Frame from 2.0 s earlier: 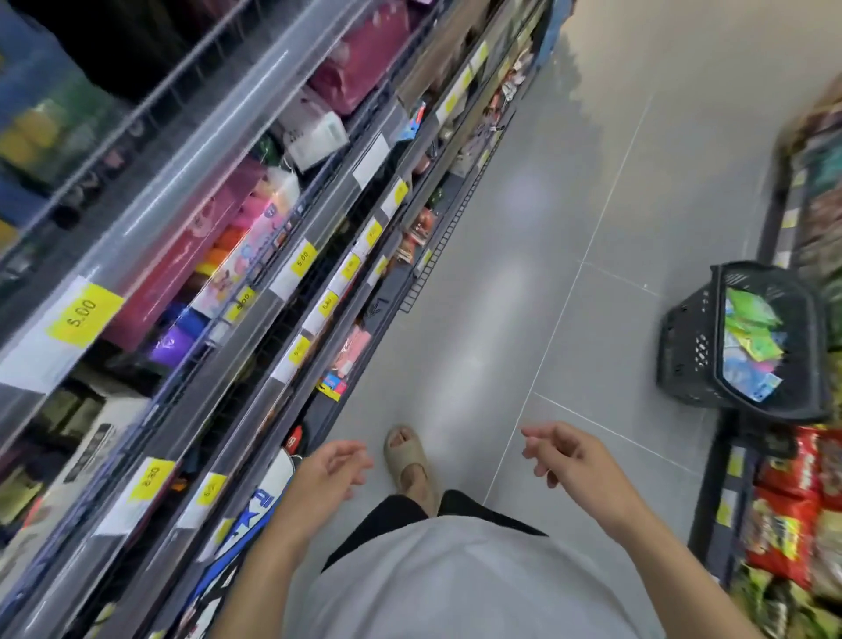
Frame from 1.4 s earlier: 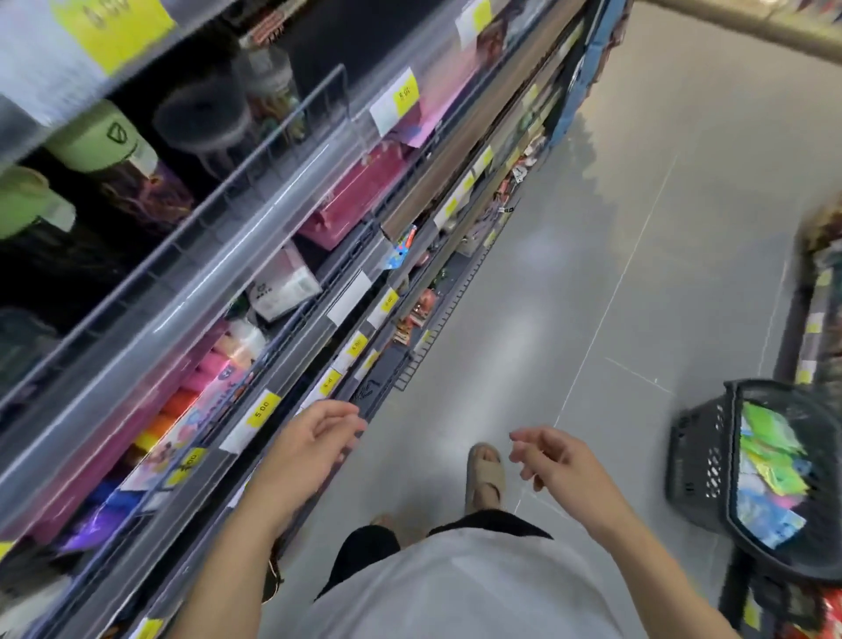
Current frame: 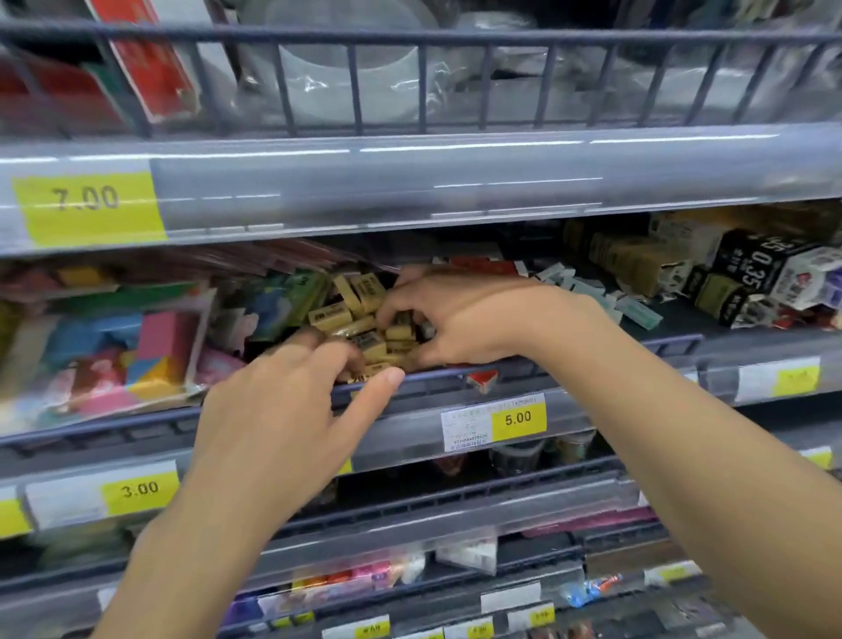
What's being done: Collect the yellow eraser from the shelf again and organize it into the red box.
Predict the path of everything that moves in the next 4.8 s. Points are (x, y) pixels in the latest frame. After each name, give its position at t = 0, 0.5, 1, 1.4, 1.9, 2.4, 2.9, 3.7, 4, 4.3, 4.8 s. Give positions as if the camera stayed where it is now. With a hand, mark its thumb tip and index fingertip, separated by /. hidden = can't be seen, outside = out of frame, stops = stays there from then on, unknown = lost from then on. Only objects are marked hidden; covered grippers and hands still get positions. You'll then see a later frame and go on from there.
bunch of yellow erasers: (362, 327) (362, 327) (362, 327) (362, 327) (365, 331) (347, 306) (300, 306) (277, 307) (303, 303) (277, 307) (286, 307)
left hand: (398, 369)/(357, 380) (391, 370)/(356, 370) (388, 367)/(356, 362) (386, 368)/(359, 353) (377, 336)/(349, 341) (352, 304)/(330, 292) (303, 309)/(305, 302) (284, 273)/(277, 281) (301, 274)/(299, 275) (282, 307)/(282, 298) (287, 278)/(291, 284)
right hand: (397, 364)/(372, 324) (407, 355)/(380, 339) (409, 361)/(379, 339) (405, 371)/(385, 353) (402, 340)/(380, 309) (333, 337)/(303, 272) (310, 344)/(285, 270) (328, 305)/(326, 276) (282, 328)/(269, 287) (338, 334)/(344, 318) (355, 340)/(376, 334)

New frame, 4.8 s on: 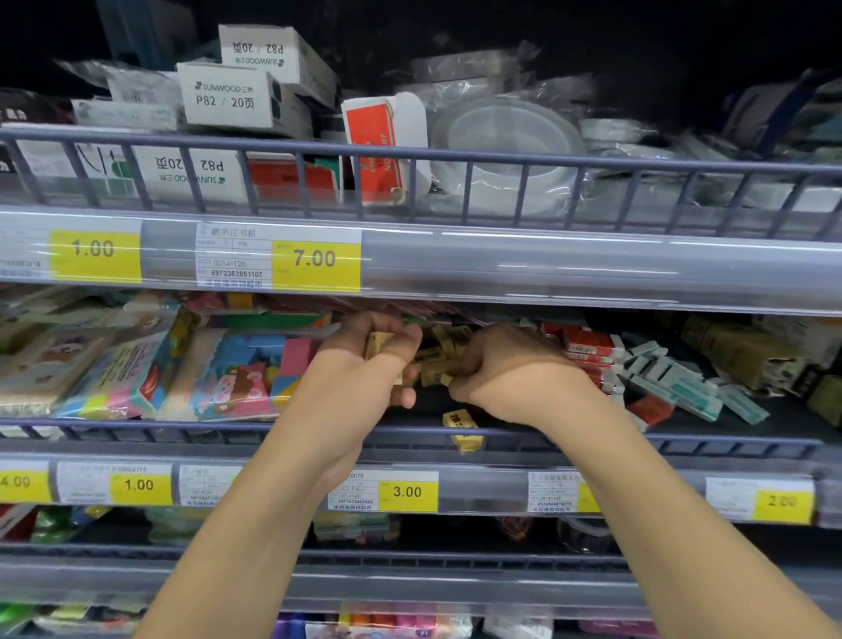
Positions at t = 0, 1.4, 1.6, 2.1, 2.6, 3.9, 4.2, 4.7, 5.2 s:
bunch of yellow erasers: (380, 345) (389, 346) (386, 346) (405, 354) (379, 341) (369, 347) (370, 350) (352, 408) outside
yellow 2B eraser: hidden (475, 390) (482, 372) (416, 326) hidden hidden hidden hidden hidden
yellow 2B eraser: hidden hidden hidden hidden hidden (488, 369) (487, 382) (476, 409) outside
left hand: (410, 326)/(414, 332) (424, 345)/(421, 334) (431, 335)/(420, 325) (445, 330)/(439, 326) (414, 346)/(416, 333) (407, 366)/(410, 335) (406, 368)/(408, 335) (401, 431)/(399, 386) outside
right hand: (450, 387)/(470, 384) (475, 398)/(470, 377) (473, 393)/(472, 365) (437, 360)/(431, 334) (433, 424)/(442, 409) (480, 377)/(484, 367) (479, 388)/(475, 368) (463, 435)/(469, 391) outside

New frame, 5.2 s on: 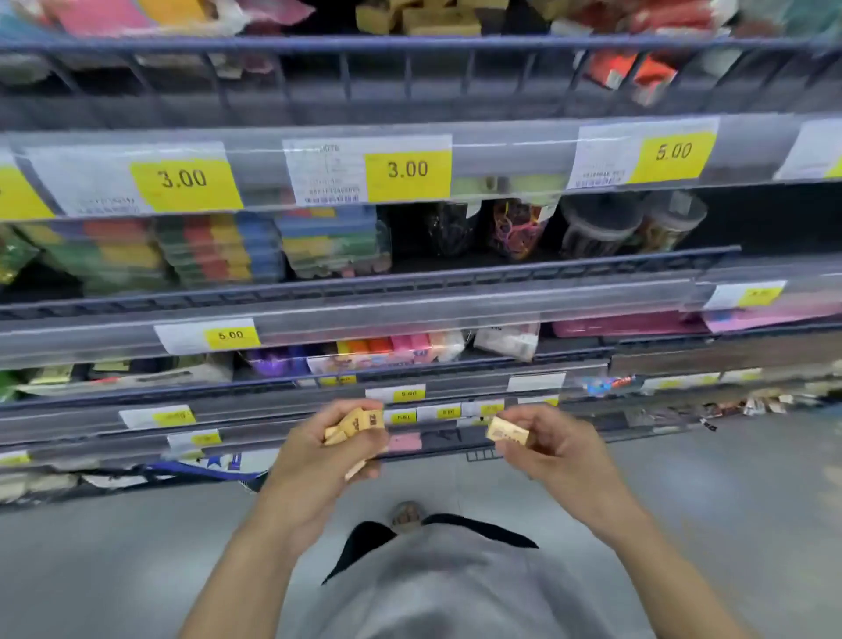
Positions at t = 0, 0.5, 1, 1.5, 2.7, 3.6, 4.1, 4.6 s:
bunch of yellow erasers: (353, 427) (323, 599) outside outside outside hidden hidden hidden
yellow 2B eraser: (508, 432) (509, 542) outside outside outside hidden outside outside
left hand: (393, 439)/(385, 410) (359, 600)/(352, 571) outside outside outside unknown
right hand: (498, 449)/(498, 426) (502, 557)/(497, 542) outside outside outside unknown

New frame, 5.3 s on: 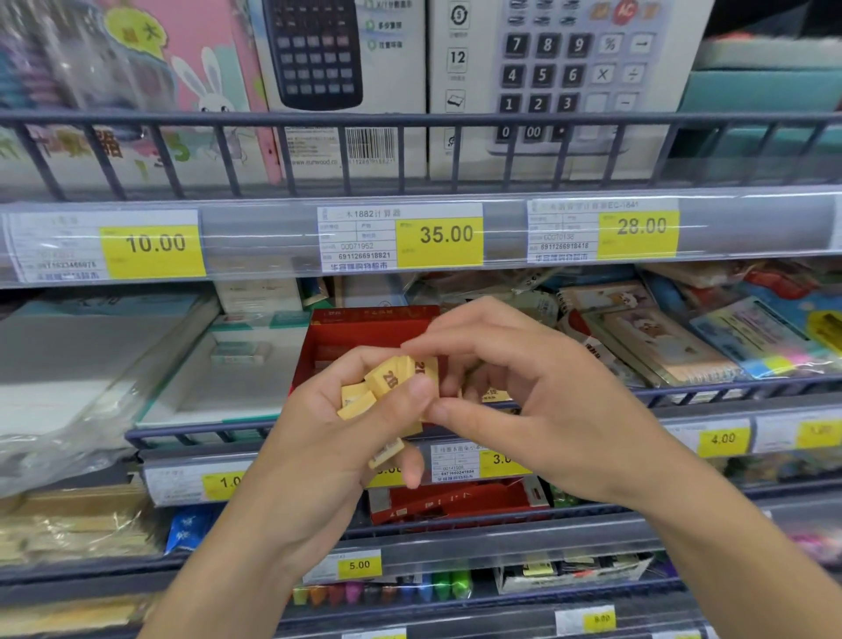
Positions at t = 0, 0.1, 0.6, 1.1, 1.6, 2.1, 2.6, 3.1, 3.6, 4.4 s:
bunch of yellow erasers: (379, 393) (370, 396) (361, 377) (367, 385) (366, 375) (362, 377) (380, 379) (408, 385) (415, 399) (393, 410)
yellow 2B eraser: (424, 373) (425, 385) (420, 353) (489, 343) (532, 381) (533, 391) (524, 393) (518, 394) hidden hidden
yellow 2B eraser: hidden hidden hidden hidden hidden hidden hidden hidden (439, 372) (449, 352)
left hand: (438, 388)/(434, 377) (421, 375)/(428, 371) (412, 364)/(404, 347) (423, 373)/(414, 354) (417, 360)/(410, 344) (411, 357)/(405, 346) (424, 349)/(428, 345) (448, 354)/(459, 356) (460, 353)/(469, 375) (453, 369)/(453, 380)
right hand: (433, 408)/(407, 348) (428, 409)/(418, 356) (421, 389)/(422, 328) (500, 362)/(479, 323) (532, 379)/(516, 373) (535, 392)/(519, 387) (524, 391)/(507, 388) (505, 378)/(492, 387) (454, 406)/(424, 343) (470, 373)/(451, 314)

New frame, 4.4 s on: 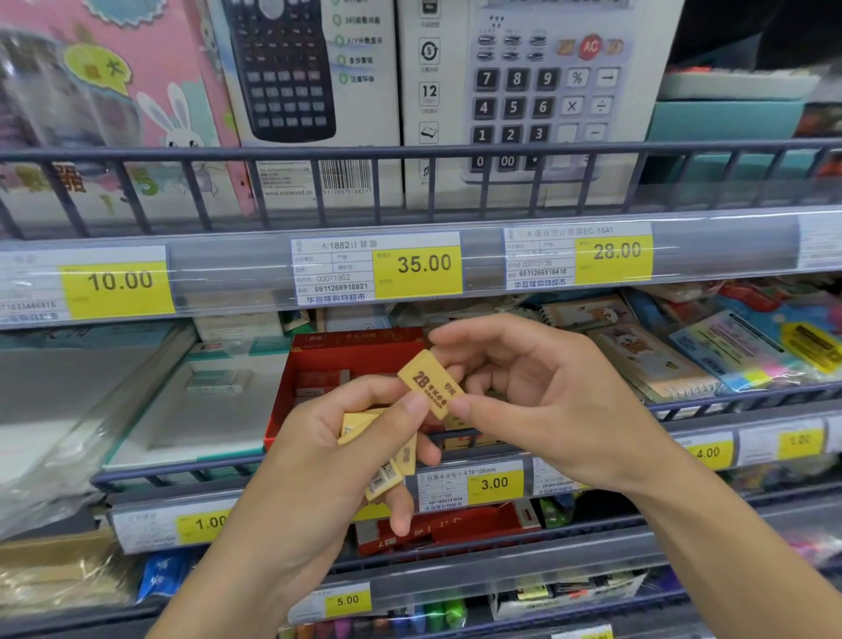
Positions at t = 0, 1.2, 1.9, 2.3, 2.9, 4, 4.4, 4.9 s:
bunch of yellow erasers: (375, 445) (368, 426) (378, 419) (364, 430) (353, 437) (348, 405) (354, 405) (368, 422)
yellow 2B eraser: (432, 382) (522, 358) hidden hidden hidden hidden hidden hidden
yellow 2B eraser: hidden hidden (405, 415) (418, 403) (421, 394) (531, 381) (533, 380) hidden
left hand: (435, 401)/(437, 410) (410, 420)/(413, 394) (416, 411)/(406, 382) (412, 404)/(406, 386) (408, 408)/(415, 406) (394, 423)/(392, 389) (419, 413)/(397, 383) (417, 385)/(431, 396)
right hand: (454, 403)/(432, 343) (520, 369)/(518, 370) (468, 368)/(452, 351) (416, 429)/(407, 397) (418, 430)/(408, 360) (523, 394)/(517, 370) (526, 401)/(514, 371) (495, 377)/(476, 345)

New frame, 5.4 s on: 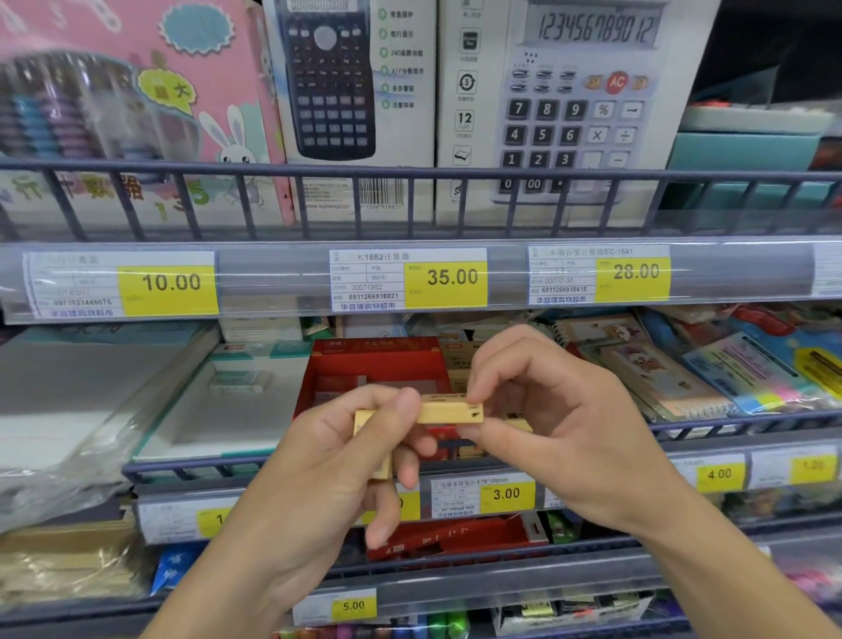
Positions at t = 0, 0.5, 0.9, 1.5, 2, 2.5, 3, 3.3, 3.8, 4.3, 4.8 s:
bunch of yellow erasers: (372, 437) (372, 428) (377, 423) (370, 411) (371, 410) (381, 415) (382, 418) (382, 416) (392, 430) (392, 453) (371, 422)
yellow 2B eraser: (447, 410) (458, 408) (456, 398) (563, 379) (560, 413) (554, 413) (562, 414) (562, 418) hidden hidden hidden
yellow 2B eraser: hidden hidden hidden hidden hidden hidden hidden hidden (428, 408) (465, 402) (447, 400)
left hand: (423, 391)/(438, 424) (429, 435)/(427, 413) (431, 421)/(431, 412) (410, 399)/(416, 395) (410, 408)/(417, 390) (407, 428)/(429, 395) (408, 427)/(427, 398) (410, 422)/(422, 391) (431, 400)/(446, 404) (429, 378)/(447, 400) (423, 410)/(434, 413)
right hand: (463, 424)/(467, 408) (479, 427)/(471, 377) (478, 413)/(474, 363) (557, 381)/(553, 358) (553, 411)/(557, 398) (549, 419)/(539, 395) (552, 412)/(550, 402) (546, 422)/(541, 407) (512, 398)/(495, 368) (452, 396)/(477, 398) (492, 399)/(474, 377)

